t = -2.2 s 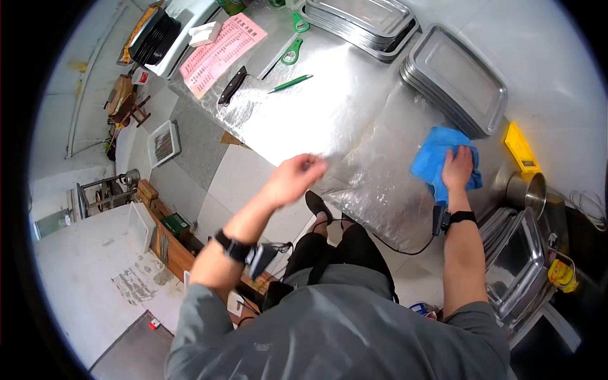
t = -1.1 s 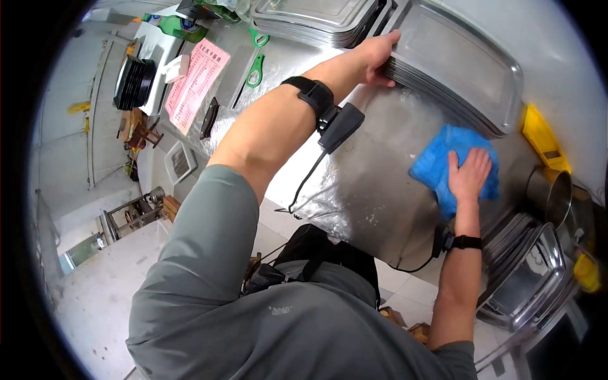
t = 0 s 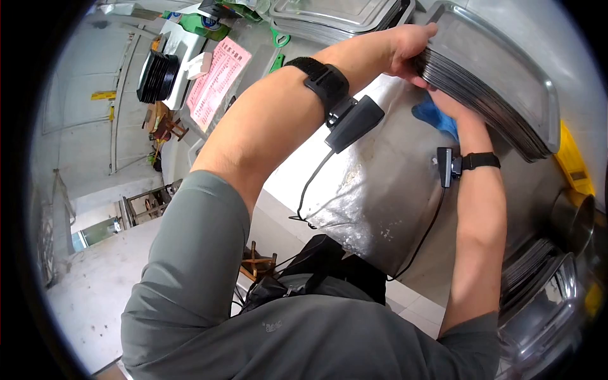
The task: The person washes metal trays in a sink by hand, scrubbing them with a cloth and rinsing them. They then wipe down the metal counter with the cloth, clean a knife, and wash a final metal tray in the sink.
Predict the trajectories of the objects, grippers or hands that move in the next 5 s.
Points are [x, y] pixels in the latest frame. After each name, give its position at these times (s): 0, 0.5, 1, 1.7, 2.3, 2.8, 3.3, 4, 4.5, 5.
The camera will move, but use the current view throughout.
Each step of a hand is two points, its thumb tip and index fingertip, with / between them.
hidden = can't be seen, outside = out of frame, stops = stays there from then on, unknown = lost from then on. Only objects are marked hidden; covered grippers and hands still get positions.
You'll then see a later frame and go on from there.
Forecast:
blue cleaning cloth: [435, 116] [433, 134] [397, 151] [481, 195] [295, 118] [248, 129] [232, 135] [198, 152] [222, 154] [243, 163]
stack of shallow metal trays: [492, 81] [491, 80] [488, 85] [481, 83] [474, 82] stops
left hand: [436, 25]/[442, 61] [437, 25]/[440, 63] [437, 37]/[428, 63] [229, 106]/[250, 114] [205, 196]/[212, 198] [209, 171]/[210, 167] [199, 114]/[200, 114] [218, 198]/[220, 204] [220, 188]/[232, 182] [227, 166]/[236, 164]
right hand: [429, 77]/[437, 64] [445, 116]/[445, 97] [344, 127]/[346, 125] [478, 199]/[489, 185] [301, 135]/[297, 121] [257, 141]/[249, 134] [240, 149]/[236, 144] [205, 156]/[204, 153] [218, 133]/[215, 136] [246, 138]/[231, 144]

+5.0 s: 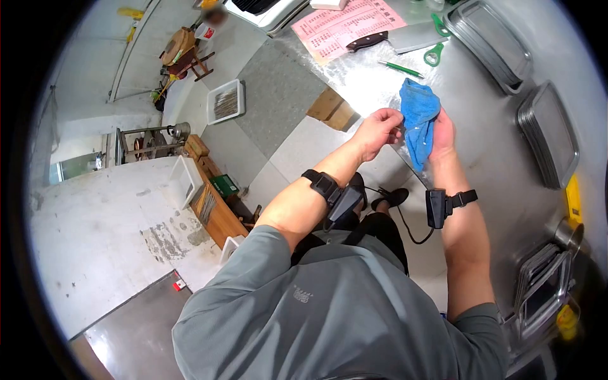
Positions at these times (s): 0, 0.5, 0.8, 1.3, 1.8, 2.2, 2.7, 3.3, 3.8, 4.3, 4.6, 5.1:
blue cleaning cloth: [419, 119] [428, 131] [385, 127] [378, 99] [403, 110] [463, 166] [483, 202] [491, 252] [483, 300] [533, 233] [528, 245] [516, 262]
left hand: [401, 114]/[403, 115] [425, 130]/[425, 129] [373, 116]/[375, 117] [365, 116]/[360, 88] [401, 145]/[403, 103] [456, 207]/[462, 166] [473, 237]/[487, 199] [475, 260]/[494, 254] [482, 297]/[491, 294] [540, 235]/[543, 219] [532, 242]/[538, 231] [522, 264]/[524, 248]
right hand: [432, 99]/[412, 95] [448, 112]/[432, 102] [409, 107]/[403, 98] [404, 89]/[406, 87] [412, 105]/[411, 94] [476, 161]/[469, 149] [495, 198]/[492, 184] [495, 261]/[502, 253] [486, 301]/[484, 298] [475, 302]/[471, 297] [439, 316]/[435, 313] [454, 327]/[452, 323]

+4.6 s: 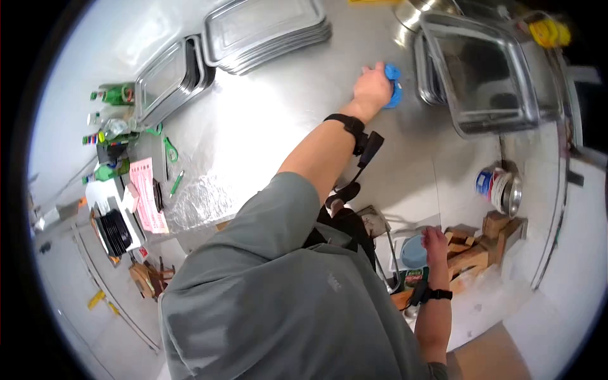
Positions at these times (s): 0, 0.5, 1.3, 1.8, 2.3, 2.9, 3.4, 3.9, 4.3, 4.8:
blue cleaning cloth: [391, 85] [410, 110] [503, 144] [549, 111] [518, 73] [511, 78] [547, 80] [522, 88] [511, 85] [520, 54]
left hand: [390, 78]/[379, 64] [416, 102]/[393, 94] [508, 138]/[495, 129] [549, 99]/[548, 105] [531, 76]/[526, 80] [529, 82]/[524, 85] [546, 78]/[543, 68] [516, 85]/[512, 85] [502, 79]/[497, 78] [512, 62]/[507, 58]
right hand: [430, 227]/[425, 228] [463, 210]/[457, 209] [529, 178]/[524, 178] [554, 118]/[549, 116] [523, 65]/[521, 63] [512, 75]/[509, 73] [546, 75]/[541, 74] [525, 78]/[522, 78] [510, 72]/[506, 70] [529, 55]/[526, 52]

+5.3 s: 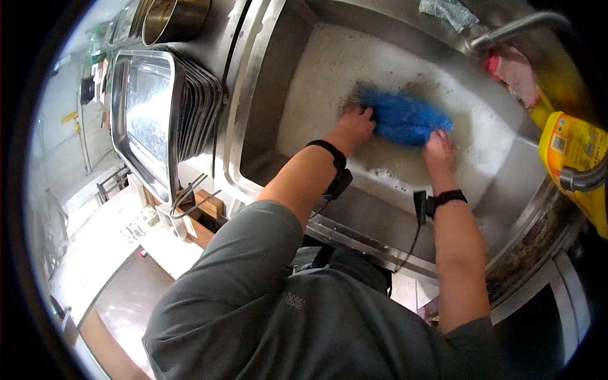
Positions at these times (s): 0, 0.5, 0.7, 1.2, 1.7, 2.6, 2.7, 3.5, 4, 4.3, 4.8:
blue cleaning cloth: [404, 118] [402, 136] [407, 137] [395, 128] [405, 137] [382, 140] [382, 138] [403, 164] [383, 174] [359, 160] [342, 168]
left hand: [368, 124]/[369, 119] [377, 128]/[379, 120] [383, 139]/[390, 130] [382, 110]/[395, 117] [383, 140]/[387, 135] [349, 141]/[352, 136] [348, 141]/[351, 138] [399, 146]/[403, 147] [380, 160]/[370, 151] [358, 157]/[351, 125] [330, 196]/[334, 144]
right hand: [431, 138]/[433, 135] [431, 154]/[429, 146] [434, 139]/[436, 131] [395, 143]/[395, 132] [430, 119]/[439, 117] [414, 161]/[412, 157] [416, 158]/[413, 153] [438, 144]/[422, 134] [406, 145]/[387, 135] [374, 139]/[380, 130] [354, 169]/[337, 142]

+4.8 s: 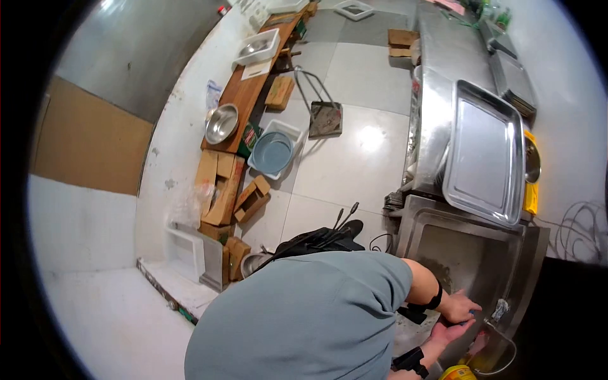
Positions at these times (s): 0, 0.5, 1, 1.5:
blue cleaning cloth: [471, 312] [457, 321] hidden hidden
left hand: [470, 315]/[478, 307] [470, 319]/[470, 314] [463, 305]/[464, 299] [471, 288]/[467, 290]
right hand: [475, 317]/[471, 302] [450, 311]/[452, 307] [441, 298]/[446, 297] [446, 291]/[458, 286]

